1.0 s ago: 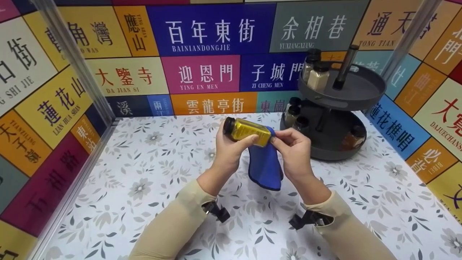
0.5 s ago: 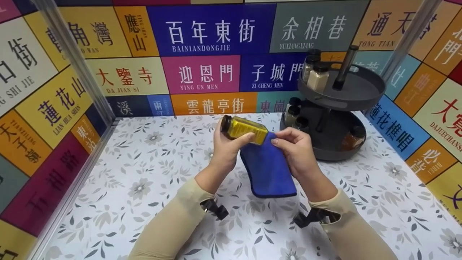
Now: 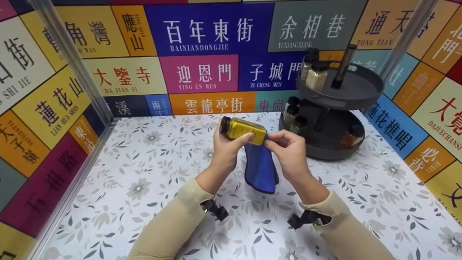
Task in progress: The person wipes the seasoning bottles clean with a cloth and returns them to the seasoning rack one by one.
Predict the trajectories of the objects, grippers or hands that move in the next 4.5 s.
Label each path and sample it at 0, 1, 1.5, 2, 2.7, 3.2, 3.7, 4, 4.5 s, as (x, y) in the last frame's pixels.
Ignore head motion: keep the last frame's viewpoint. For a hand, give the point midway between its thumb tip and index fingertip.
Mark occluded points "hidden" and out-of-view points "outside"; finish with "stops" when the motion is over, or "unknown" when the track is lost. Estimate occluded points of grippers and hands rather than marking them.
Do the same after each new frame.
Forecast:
yellow oil bottle with black cap: (244, 131) (242, 129) (246, 131) (242, 128) (244, 131) (239, 129) (235, 126) (237, 128) (239, 130)
blue cloth: (261, 166) (259, 171) (266, 163) (259, 171) (260, 167) (255, 175) (250, 183) (251, 186) (256, 186)
left hand: (250, 124) (248, 123) (252, 125) (247, 121) (251, 124) (246, 121) (242, 119) (245, 122) (247, 125)
right hand: (270, 136) (268, 139) (276, 131) (269, 140) (270, 137) (265, 144) (264, 155) (269, 157) (317, 141)

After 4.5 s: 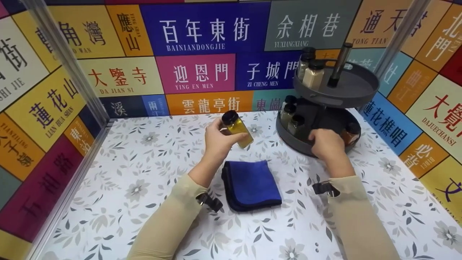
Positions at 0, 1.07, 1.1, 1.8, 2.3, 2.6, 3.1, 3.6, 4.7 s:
yellow oil bottle with black cap: (238, 129) (241, 132) (241, 132) (245, 135) (252, 131) (263, 128) (275, 124) (283, 121) (291, 119)
left hand: (245, 124) (248, 129) (248, 129) (253, 133) (259, 127) (270, 124) (282, 120) (288, 117) (297, 114)
right hand: (315, 140) (311, 139) (312, 139) (307, 137) (305, 136) stops

